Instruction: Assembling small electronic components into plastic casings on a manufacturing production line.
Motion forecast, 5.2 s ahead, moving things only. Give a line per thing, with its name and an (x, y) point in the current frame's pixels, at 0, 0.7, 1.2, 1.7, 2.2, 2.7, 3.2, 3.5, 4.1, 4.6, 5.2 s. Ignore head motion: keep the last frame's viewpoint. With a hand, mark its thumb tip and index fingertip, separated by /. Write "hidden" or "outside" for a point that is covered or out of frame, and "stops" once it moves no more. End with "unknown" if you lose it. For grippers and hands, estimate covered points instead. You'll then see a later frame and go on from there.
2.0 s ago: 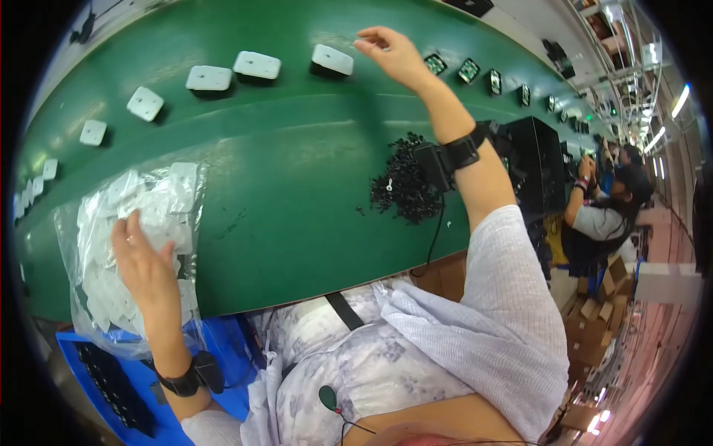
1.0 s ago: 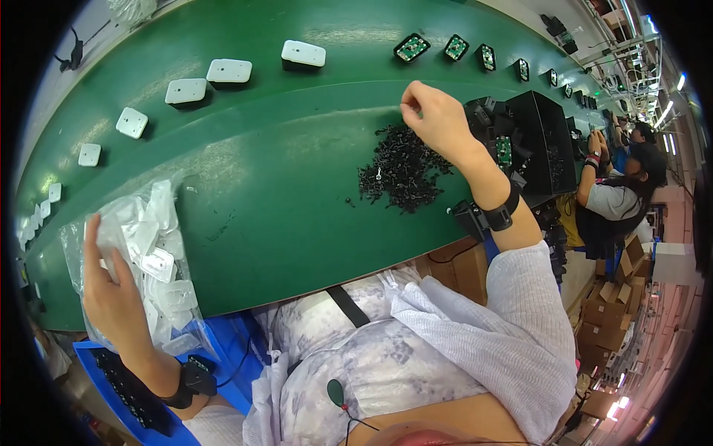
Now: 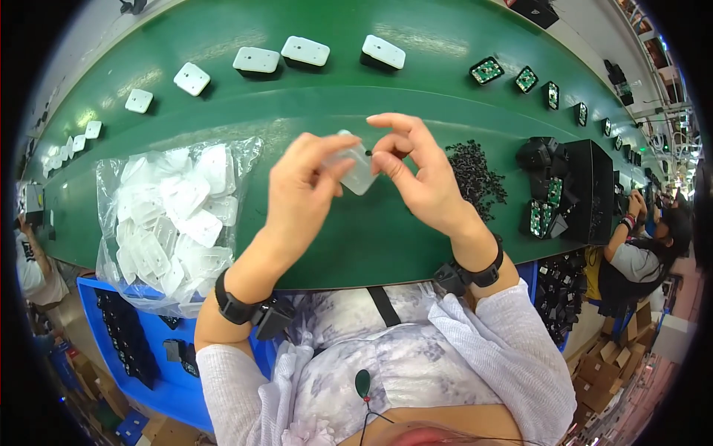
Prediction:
translucent white plastic cover: (354, 165) (359, 156) (361, 147) (374, 166) (379, 181) (361, 149) (357, 153) (361, 150) (372, 142) (347, 166) (424, 57)
black casing with green circuit board: (486, 71) (486, 71) (486, 71) (486, 71) (486, 71) (451, 78) (380, 140) (351, 159) (362, 132) (343, 148) (420, 64)
small black plastic pin: (369, 153) (359, 162) (354, 167) (363, 178) (359, 185) (348, 159) hidden hidden hidden hidden hidden
left hand: (347, 164)/(352, 145) (352, 170)/(352, 156) (350, 173)/(347, 169) (353, 183)/(350, 181) (344, 175)/(351, 164) (345, 167)/(335, 130) (339, 181)/(341, 141) (328, 182)/(344, 147) (369, 175)/(355, 154) (366, 184)/(363, 177) (216, 193)/(212, 154)
right hand: (378, 155)/(374, 120) (375, 163)/(379, 158) (365, 169)/(377, 173) (369, 185)/(385, 151) (392, 175)/(398, 164) (452, 65)/(455, 59) (403, 156)/(388, 128) (379, 172)/(359, 148) (384, 148)/(373, 110) (373, 149)/(372, 106) (417, 57)/(411, 44)

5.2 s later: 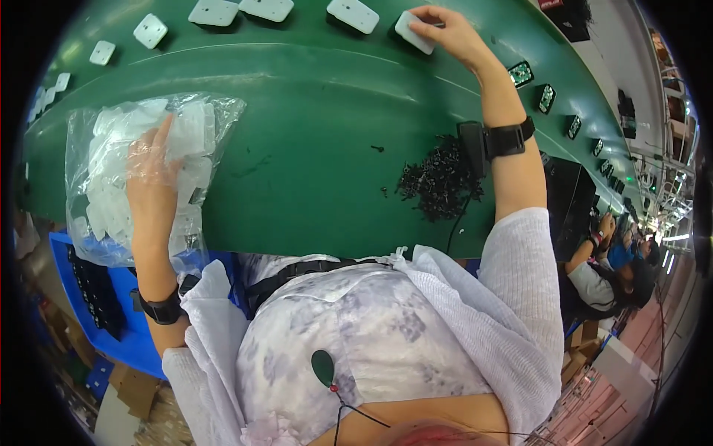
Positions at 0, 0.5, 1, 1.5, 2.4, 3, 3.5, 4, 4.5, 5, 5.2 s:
translucent white plastic cover: (416, 31) (389, 30) stops
translucent white plastic cover: hidden (172, 193) (330, 179) (321, 158) (325, 168) (316, 138) (311, 132) (316, 139) (326, 138) (338, 137) (398, 87)
black casing with green circuit board: (410, 37) (382, 39) stops
black casing with green circuit board: (520, 75) (520, 75) (520, 75) (520, 75) (520, 75) (520, 75) (448, 66) (329, 137) (327, 135) (326, 119) (392, 75)
small black plastic pin: hidden hidden (332, 172) (330, 165) (322, 174) (306, 132) (310, 125) hidden hidden hidden hidden
left hand: (173, 157)/(170, 118) (157, 200)/(146, 197) (321, 176)/(326, 157) (314, 174)/(313, 145) (318, 179)/(318, 178) (288, 125)/(296, 119) (305, 152)/(301, 114) (290, 149)/(302, 113) (313, 163)/(313, 122) (324, 158)/(329, 147) (263, 189)/(258, 185)
right hand: (410, 28)/(408, 12) (378, 153)/(379, 139) (343, 175)/(343, 163) (341, 175)/(346, 167) (342, 172)/(358, 152) (447, 59)/(466, 52) (445, 65)/(458, 41) (349, 146)/(337, 124) (341, 142)/(329, 122) (343, 133)/(345, 96) (408, 79)/(415, 47)

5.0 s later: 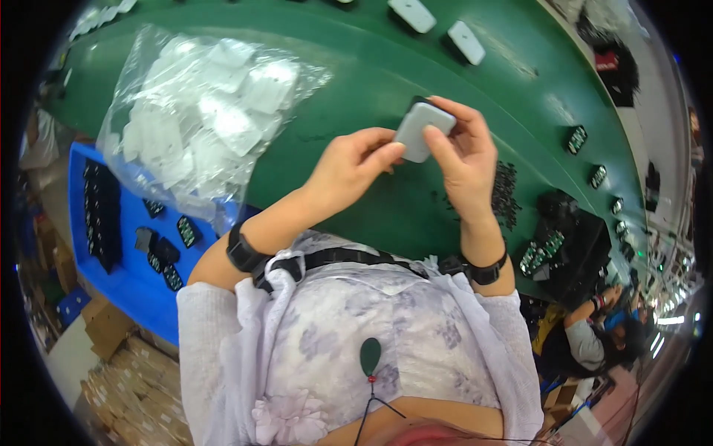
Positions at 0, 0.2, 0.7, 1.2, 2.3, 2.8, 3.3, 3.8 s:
translucent white plastic cover: (422, 132) (482, 105) (513, 74) (501, 63) stops
translucent white plastic cover: hidden hidden hidden (323, 128) (412, 139) (416, 135) (422, 160) (389, 138)
black casing with green circuit board: (417, 111) (481, 93) (506, 77) (491, 68) stops
small black plastic pin: hidden hidden hidden hidden (403, 150) (410, 143) (399, 137) (389, 131)
left hand: (401, 148)/(401, 141) (338, 157)/(331, 153) (228, 160)/(258, 120) (298, 133)/(298, 117) (397, 159)/(402, 141) (403, 152)/(403, 146) (409, 170)/(407, 167) (376, 109)/(383, 110)
right hand: (428, 129)/(435, 98) (489, 101)/(499, 76) (511, 69)/(505, 59) (492, 167)/(498, 161) (411, 159)/(414, 152) (418, 150)/(421, 148) (424, 170)/(436, 165) (493, 123)/(505, 111)

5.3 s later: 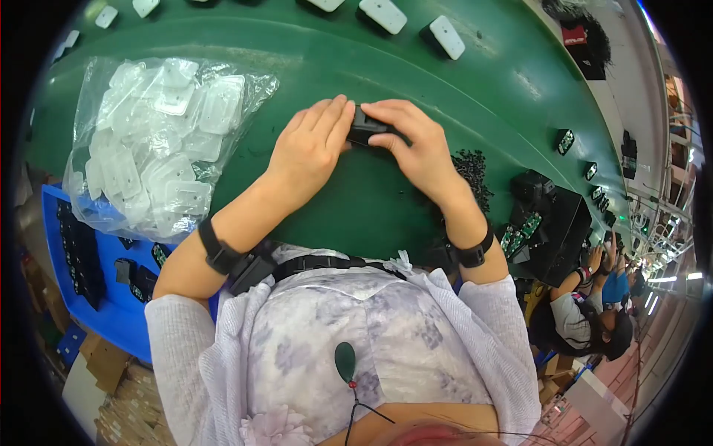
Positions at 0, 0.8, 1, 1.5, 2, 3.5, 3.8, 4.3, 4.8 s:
translucent white plastic cover: hidden (393, 134) (389, 139) (495, 77) (468, 48) stops
translucent white plastic cover: hidden hidden hidden hidden hidden (362, 163) (366, 147) (366, 145) (375, 160)
black casing with green circuit board: (369, 126) (378, 117) (375, 120) (490, 67) (458, 53) stops
small black plastic pin: hidden hidden hidden hidden hidden (372, 153) (364, 148) (356, 152) (370, 163)
left hand: (339, 144)/(356, 106) (382, 149)/(376, 142) (378, 153)/(373, 144) (153, 153)/(141, 153) (152, 135)/(140, 135) (354, 161)/(361, 149) (349, 156)/(353, 147) (352, 157)/(353, 153) (360, 163)/(359, 159)
right hand: (378, 135)/(372, 105) (396, 129)/(399, 97) (389, 131)/(392, 99) (491, 72)/(495, 53) (488, 55)/(490, 44) (381, 159)/(387, 154) (375, 158)/(379, 155) (363, 160)/(371, 160) (375, 168)/(389, 147)

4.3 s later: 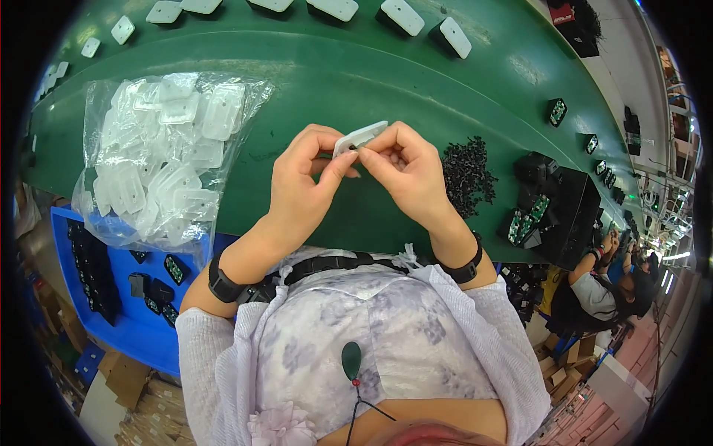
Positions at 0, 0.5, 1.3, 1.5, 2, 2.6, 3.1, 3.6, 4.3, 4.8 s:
translucent white plastic cover: (361, 138) (371, 153) (342, 123) (334, 126) (348, 128) (347, 127) (347, 127) (347, 127) (347, 127) (353, 127)
black casing with green circuit board: (556, 111) (556, 111) (550, 118) (523, 75) (386, 119) (346, 132) (360, 108) (359, 122) (394, 117) (347, 132)
small black plastic pin: (353, 147) (368, 156) (335, 117) (329, 122) hidden hidden hidden hidden (355, 123) hidden
left hand: (349, 152)/(350, 148) (357, 156)/(356, 154) (323, 91)/(329, 88) (331, 129)/(322, 94) (326, 144)/(342, 107) (311, 158)/(334, 120) (319, 144)/(322, 93) (360, 134)/(353, 91) (324, 123)/(322, 93) (308, 155)/(338, 121)
right hand: (361, 154)/(369, 154) (374, 161)/(385, 139) (542, 93)/(557, 100) (521, 71)/(527, 65) (401, 132)/(399, 100) (370, 143)/(350, 121) (382, 126)/(371, 95) (386, 141)/(379, 106) (404, 140)/(410, 104) (379, 138)/(355, 122)

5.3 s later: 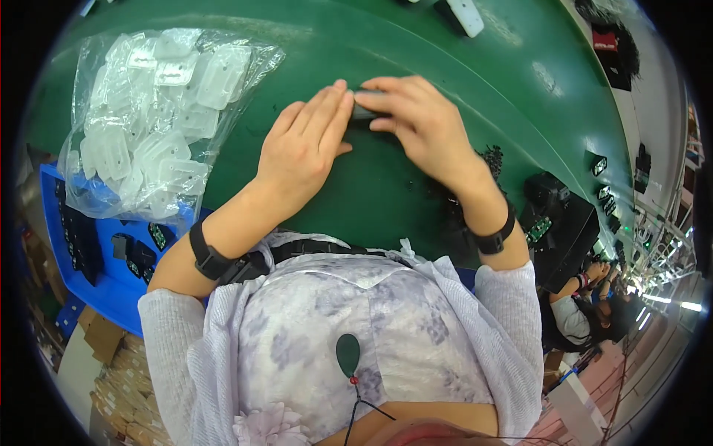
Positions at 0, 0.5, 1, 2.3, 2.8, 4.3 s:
translucent white plastic cover: (377, 116) (384, 117) (367, 122) (489, 40) (500, 51) (500, 51)
translucent white plastic cover: hidden hidden hidden (115, 139) (244, 119) (361, 131)
black casing with green circuit board: (365, 106) (373, 93) (361, 97) (481, 45) (489, 54) (489, 54)
left hand: (339, 138)/(353, 96) (361, 127)/(358, 121) (354, 129)/(351, 128) (123, 150)/(107, 144) (228, 129)/(223, 96) (341, 148)/(346, 130)
right hand: (384, 115)/(367, 94) (387, 113)/(390, 76) (376, 118)/(379, 79) (493, 35)/(489, 23) (425, 180)/(437, 168) (374, 155)/(377, 151)

